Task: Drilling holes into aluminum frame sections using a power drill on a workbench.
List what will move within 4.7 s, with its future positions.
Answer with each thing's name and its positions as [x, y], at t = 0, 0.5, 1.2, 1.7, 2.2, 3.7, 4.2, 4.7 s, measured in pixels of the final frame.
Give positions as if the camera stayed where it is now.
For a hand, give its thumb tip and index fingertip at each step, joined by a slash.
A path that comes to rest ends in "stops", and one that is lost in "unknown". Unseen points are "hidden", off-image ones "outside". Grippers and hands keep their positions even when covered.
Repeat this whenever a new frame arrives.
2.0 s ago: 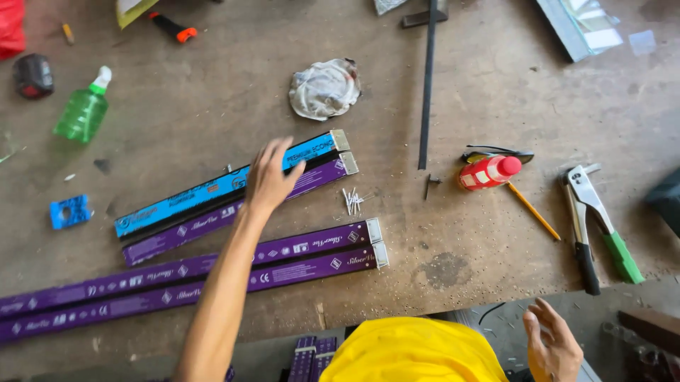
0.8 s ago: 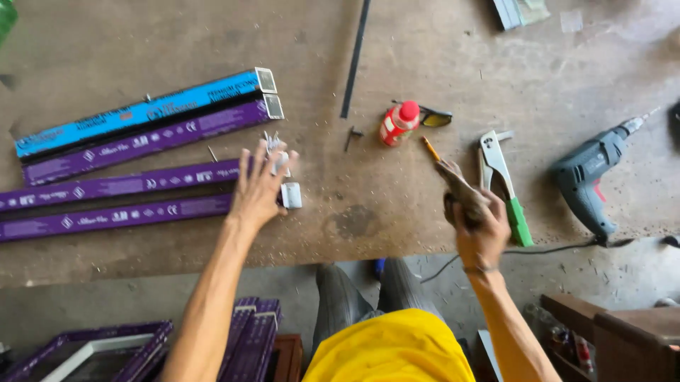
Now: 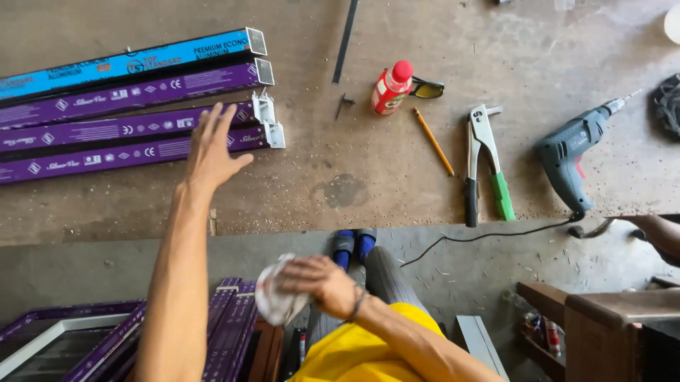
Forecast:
dirty gray-white rag: [280, 290] [252, 289] [265, 291] [340, 174] [147, 279] [101, 257] [107, 210] outside
long purple aluminum profile: [106, 159] [106, 159] [106, 159] [4, 140] outside outside outside outside
long purple aluminum profile: [106, 131] [106, 131] [106, 131] outside outside outside outside outside
left hand: [249, 157]/[228, 106] [190, 228]/[174, 211] [204, 210]/[192, 187] [204, 162]/[209, 97] [54, 136]/outside outside outside [8, 97]/outside
right hand: [316, 281]/[289, 274] [266, 254]/[257, 260] [302, 289]/[255, 289] [346, 188]/[339, 162] [176, 279]/[141, 271] [94, 271]/[69, 272] [158, 161]/[131, 140] outside

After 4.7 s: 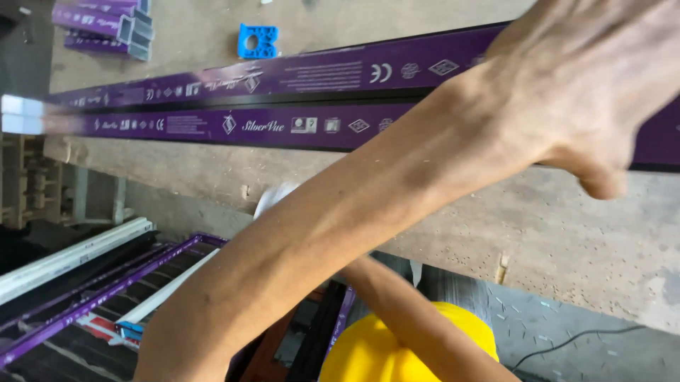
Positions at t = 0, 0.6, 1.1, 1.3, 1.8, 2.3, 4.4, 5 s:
dirty gray-white rag: [274, 198] [631, 373] outside outside outside stops
long purple aluminum profile: [271, 126] [497, 245] [584, 298] [624, 306] outside outside outside outside
long purple aluminum profile: [271, 79] [410, 192] [450, 221] [466, 220] [550, 223] [519, 203] [546, 216] [546, 216]
blue aluminum profile: [455, 81] [455, 81] [455, 81] [455, 81] [455, 81] [455, 81] hidden [414, 367]
left hand: [562, 175]/outside [516, 263]/[562, 199] [561, 295]/[611, 243] [580, 291]/[627, 235] outside [663, 247]/outside outside outside
right hand: [286, 295]/[255, 287] outside/[674, 377] outside outside outside outside outside outside

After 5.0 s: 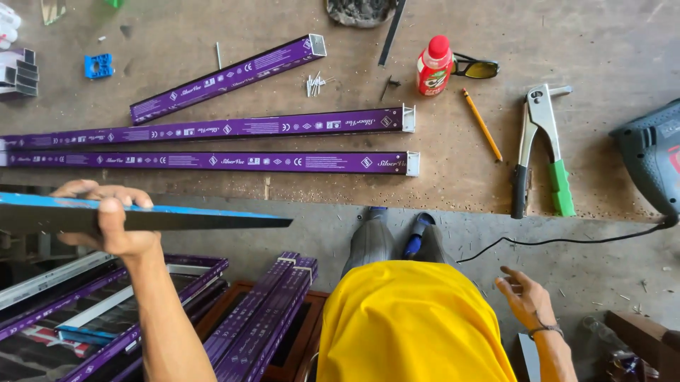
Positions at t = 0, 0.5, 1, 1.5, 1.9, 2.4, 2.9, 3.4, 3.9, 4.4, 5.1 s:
long purple aluminum profile: [207, 161] [207, 161] [207, 161] [231, 163] [209, 162] [205, 162] [203, 167] [226, 173] [261, 181] [279, 188] [270, 188]
blue aluminum profile: [96, 215] [99, 198] outside [644, 327] [476, 255] [435, 202] [490, 157] [465, 37] outside [250, 56] [494, 5]
left hand: [107, 197]/[89, 185] [57, 202]/[108, 171] [451, 144]/[466, 80] [398, 200]/[402, 170] [400, 200]/[403, 170] [399, 197]/[402, 172] [397, 198]/[401, 172] [402, 207]/[409, 164] [410, 191]/[412, 180] [398, 191]/[394, 180] [416, 210]/[416, 174]
right hand: [498, 280]/[502, 269] [417, 262]/[424, 209] [578, 258]/[591, 239] [542, 275]/[589, 269] [413, 194]/[439, 186] [376, 172]/[392, 156] [367, 167]/[369, 154] [367, 158]/[380, 164] [362, 171]/[379, 131] [350, 176]/[381, 134] [393, 192]/[432, 151]

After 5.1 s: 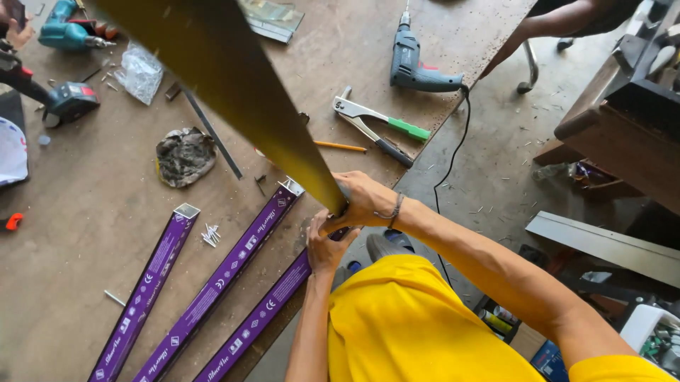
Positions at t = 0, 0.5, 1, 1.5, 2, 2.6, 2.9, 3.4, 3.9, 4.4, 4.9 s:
long purple aluminum profile: [246, 331] [256, 324] [257, 317] hidden hidden [212, 321] [202, 320] [212, 294] [223, 274] [221, 265] [236, 269]
blue aluminum profile: [250, 90] [196, 180] [220, 242] [299, 247] [275, 288] [286, 319] [294, 316] [313, 294] [325, 283] [315, 250] [321, 263]
rivet gun with green and black handles: [378, 125] [378, 125] [378, 125] [378, 125] [369, 119] [364, 96] [368, 85] stops
orange pencil: [338, 146] [338, 146] [338, 146] [338, 146] [338, 146] [338, 146] [338, 146] [333, 144] [352, 93] stops
left hand: [359, 229]/[332, 211] [354, 228]/[336, 217] [369, 227]/[350, 218] [376, 225]/[358, 218] [366, 209]/[345, 206] [350, 228]/[330, 217] [339, 221]/[327, 214] [333, 213]/[329, 206] [328, 212]/[330, 201] [319, 218]/[321, 208] [321, 223]/[321, 217]
right hand: [324, 231]/[316, 184] [329, 224]/[311, 175] [326, 202]/[310, 175] [325, 230]/[310, 203] [384, 144]/[381, 115] [371, 117]/[363, 90] [346, 228]/[318, 193] [351, 153]/[351, 138] [335, 217]/[302, 186] [310, 224]/[299, 223] [377, 104]/[386, 73]

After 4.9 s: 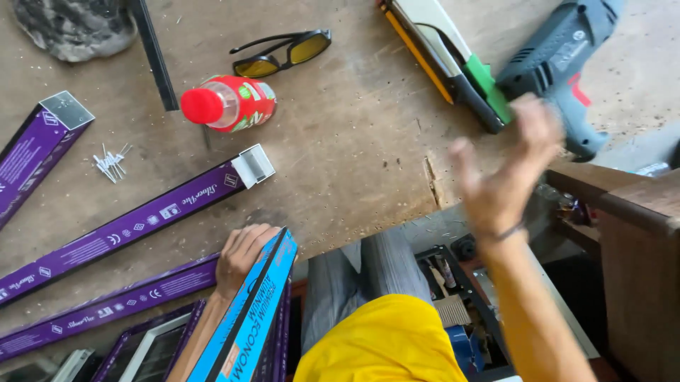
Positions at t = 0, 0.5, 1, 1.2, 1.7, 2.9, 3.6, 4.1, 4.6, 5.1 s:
long purple aluminum profile: [112, 308] [53, 357] [45, 340] [73, 311] [103, 271] [98, 271] [98, 262] stops
blue aluminum profile: [246, 318] [209, 357] [211, 341] [226, 326] [239, 305] [239, 302] [246, 287] [246, 279] stops
blue-gray Bosch power drill: [558, 66] [596, 83] [480, 288] [410, 263] [377, 231] [371, 247] [385, 215] stops
left hand: [270, 248]/[276, 229] [280, 261]/[266, 236] [256, 252]/[257, 231] [256, 247]/[259, 230] [257, 240]/[257, 225] [255, 240]/[256, 224] stops
right hand: [448, 153]/[505, 113] [568, 118]/[579, 121] [484, 349]/[494, 266] [439, 296]/[416, 245] [412, 251]/[380, 216] [398, 282]/[370, 226] [388, 199]/[376, 209] stops

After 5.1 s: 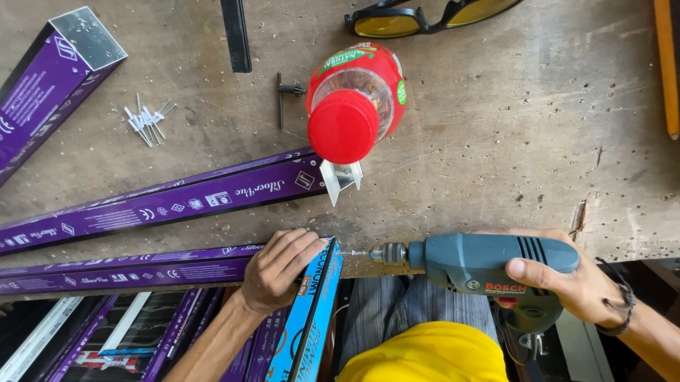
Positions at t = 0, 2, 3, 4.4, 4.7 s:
long purple aluminum profile: [127, 275] hidden [156, 316] [223, 274] [256, 267]
blue aluminum profile: [306, 318] [278, 230] [274, 362] [312, 314] [324, 289]
blue-gray Bosch power drill: [491, 265] outside [601, 310] [496, 267] [496, 267]
left hand: [315, 268]/[323, 240] [277, 232]/[285, 203] [328, 266]/[330, 242] [325, 269]/[337, 245] [323, 270]/[331, 242]
right hand: [508, 263]/[471, 243] outside [672, 312]/[576, 280] [517, 274]/[504, 283] [529, 267]/[482, 250]

